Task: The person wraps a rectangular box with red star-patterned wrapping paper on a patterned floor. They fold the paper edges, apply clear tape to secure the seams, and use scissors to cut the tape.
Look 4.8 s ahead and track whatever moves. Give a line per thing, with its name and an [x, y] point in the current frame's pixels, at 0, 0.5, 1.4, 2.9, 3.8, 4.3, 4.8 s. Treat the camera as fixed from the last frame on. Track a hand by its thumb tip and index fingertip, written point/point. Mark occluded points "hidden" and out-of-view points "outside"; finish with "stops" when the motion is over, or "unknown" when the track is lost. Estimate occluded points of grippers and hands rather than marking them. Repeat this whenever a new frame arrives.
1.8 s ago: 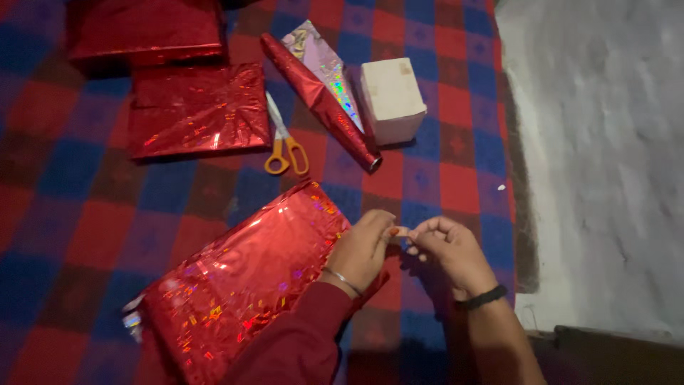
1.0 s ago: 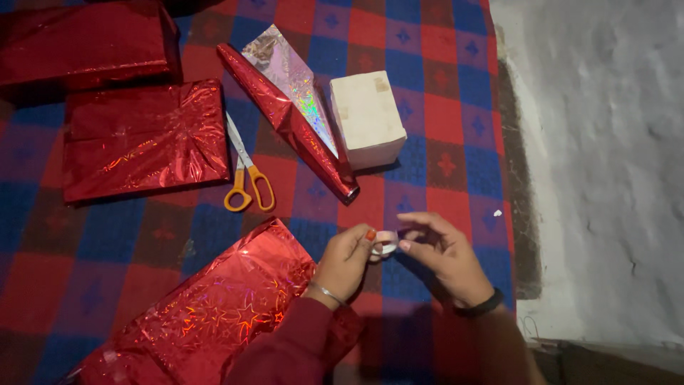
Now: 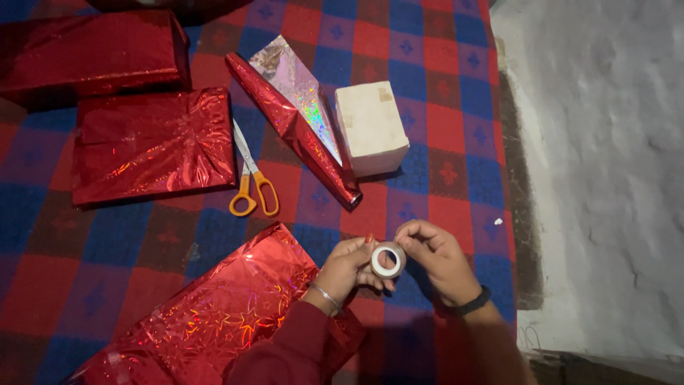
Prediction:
small roll of clear tape: [388, 260] [386, 235] [379, 217] [366, 208] stops
orange-handled scissors: [250, 170] [250, 170] [250, 170] [250, 170] [231, 176] [257, 204] [368, 208]
left hand: [370, 236]/[392, 253] [381, 232]/[388, 235] [389, 230]/[387, 233] [374, 217]/[366, 217] [377, 224]/[365, 213] stops
right hand: [405, 240]/[399, 243] [405, 210]/[404, 211] [390, 170]/[388, 169] [351, 134]/[357, 124] [218, 207]/[241, 185] [258, 211]/[266, 210] [379, 235]/[361, 214]

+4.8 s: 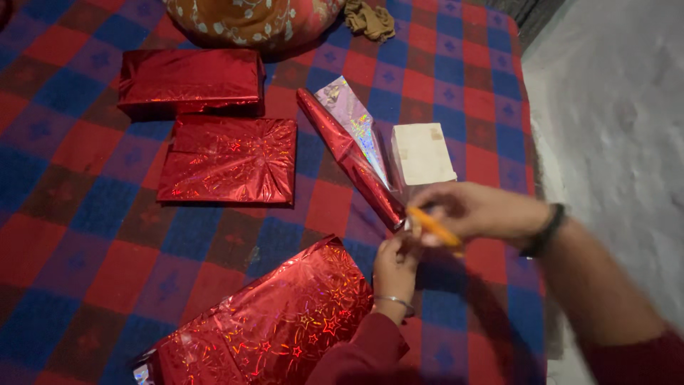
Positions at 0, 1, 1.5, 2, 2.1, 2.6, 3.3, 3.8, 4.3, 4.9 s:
small roll of clear tape: [411, 228] [424, 231] [424, 231] [426, 230] [424, 230] [424, 231] [426, 232] [427, 250] [430, 310] [448, 302]
orange-handled scissors: [423, 219] [487, 208] [469, 203] [465, 205] [462, 205] [460, 206] [454, 208] [470, 230] [467, 273] [470, 275]
left hand: [419, 247]/[410, 235] [429, 249]/[428, 236] [430, 245]/[430, 235] [427, 244]/[431, 235] [426, 244]/[430, 235] [426, 243]/[429, 235] [428, 246]/[431, 238] [424, 269]/[428, 260] [421, 334]/[431, 320] [446, 324]/[447, 312]
right hand: [435, 241]/[416, 224] [508, 233]/[484, 208] [493, 227]/[467, 205] [494, 224]/[463, 206] [491, 225]/[460, 205] [490, 223]/[459, 205] [483, 227]/[456, 208] [492, 250]/[471, 224] [479, 283]/[468, 281] [458, 268]/[456, 266]

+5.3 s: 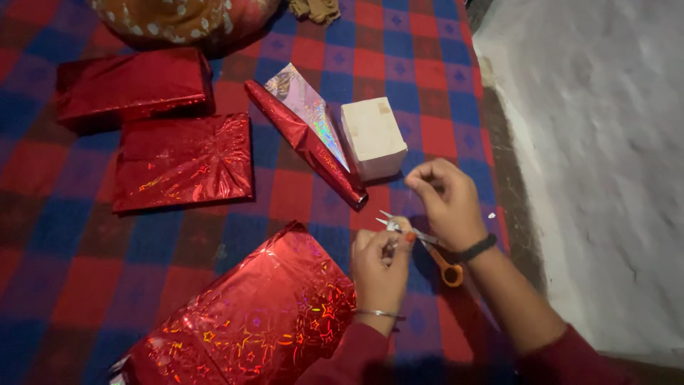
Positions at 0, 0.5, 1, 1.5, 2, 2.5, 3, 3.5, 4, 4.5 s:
small roll of clear tape: [399, 229] [396, 198] [387, 186] [386, 186] [388, 186] [392, 191] stops
orange-handled scissors: [424, 238] [424, 238] [424, 238] [424, 238] [424, 238] [438, 240] [434, 242] [489, 206] [456, 172] [433, 170]
left hand: [410, 240]/[399, 240] [407, 210]/[398, 204] [401, 196]/[392, 193] [398, 198]/[390, 193] [399, 201]/[391, 194] stops
right hand: [411, 181]/[415, 182] [388, 150]/[392, 148] [372, 142]/[375, 140] [369, 137]/[383, 117] [430, 241]/[432, 228] [441, 263]/[438, 245] [456, 269]/[448, 237] [513, 237]/[487, 205] [490, 182]/[456, 167] [465, 177]/[432, 167]

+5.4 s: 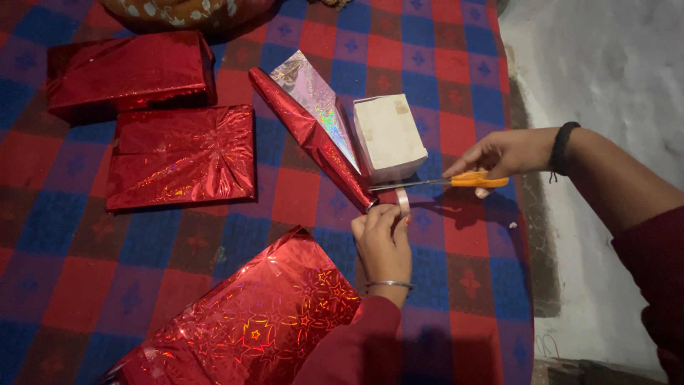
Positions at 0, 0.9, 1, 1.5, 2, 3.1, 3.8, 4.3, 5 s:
small roll of clear tape: [402, 202] [402, 215] [411, 225] [412, 296] [419, 312] [432, 227] [420, 198] [418, 199] [416, 201]
orange-handled scissors: [444, 182] [436, 187] [440, 190] [438, 231] [437, 234] [437, 234] [437, 234] [437, 234] [443, 229]
left hand: [407, 219]/[403, 211] [408, 233]/[405, 224] [411, 242]/[408, 233] [412, 321]/[410, 303] [410, 340]/[416, 317] [441, 242]/[433, 237] [430, 203]/[419, 213] [428, 213]/[418, 210] [424, 214]/[414, 209]
right hand: [478, 190]/[445, 178] [475, 195]/[441, 185] [479, 200]/[442, 186] [445, 250]/[439, 244] [432, 295]/[423, 295] [440, 178]/[444, 174] [411, 151]/[416, 147] [407, 148]/[419, 135] [451, 257]/[442, 234]

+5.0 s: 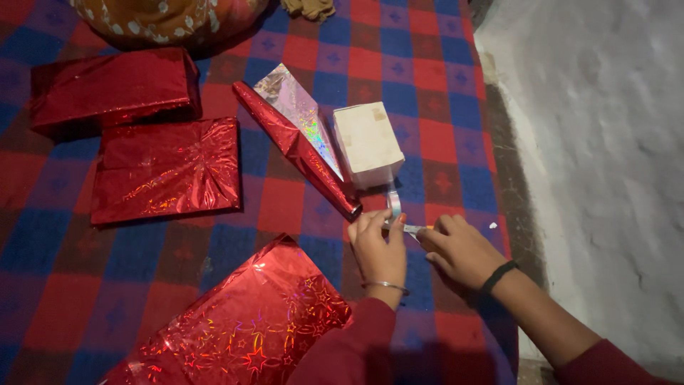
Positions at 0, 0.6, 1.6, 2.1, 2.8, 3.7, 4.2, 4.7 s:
small roll of clear tape: [393, 205] [393, 207] [393, 205] [393, 206] [397, 219] [408, 251] stops
orange-handled scissors: [422, 232] [442, 236] [434, 186] [432, 186] [432, 185] [422, 238] stops
left hand: [401, 218]/[392, 213] [398, 220]/[392, 214] [397, 220]/[392, 214] [398, 221]/[392, 213] [401, 233]/[396, 225] [411, 272]/[406, 259] [410, 270]/[401, 263] [413, 252]/[401, 263]
right hand: [430, 259]/[421, 236] [474, 259]/[454, 227] [468, 203]/[436, 184] [465, 201]/[433, 184] [466, 202]/[433, 185] [415, 238]/[404, 238] [408, 232]/[408, 230] [418, 218]/[418, 215]

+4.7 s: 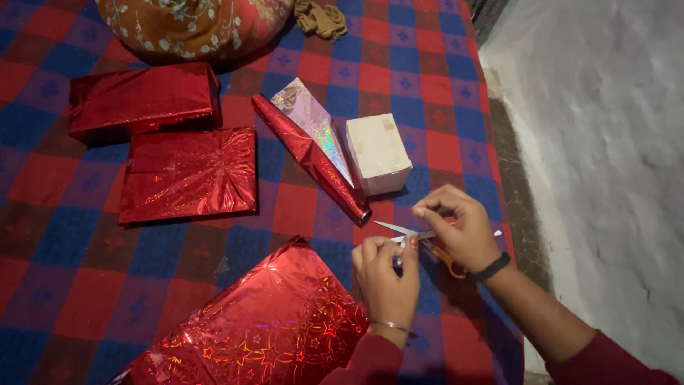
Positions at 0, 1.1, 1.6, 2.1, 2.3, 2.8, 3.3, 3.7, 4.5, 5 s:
small roll of clear tape: [409, 245] [416, 205] [412, 205] [406, 208] [407, 209] [408, 209] [409, 208] [409, 207] [407, 210] [408, 213]
orange-handled scissors: [424, 237] [424, 237] [424, 237] [424, 237] [426, 236] [433, 240] [494, 204] [461, 189] [445, 191] [440, 193]
left hand: [416, 243]/[404, 254] [424, 216]/[417, 212] [420, 216]/[415, 211] [413, 223]/[407, 216] [412, 225]/[407, 217] stops
right hand: [421, 211]/[420, 209] [406, 157]/[408, 154] [406, 150]/[428, 135] [442, 246]/[435, 226] [454, 259]/[434, 227] [459, 258]/[444, 234] [526, 233]/[492, 203] [493, 210]/[459, 187] [475, 205]/[442, 186] [470, 207]/[436, 192]

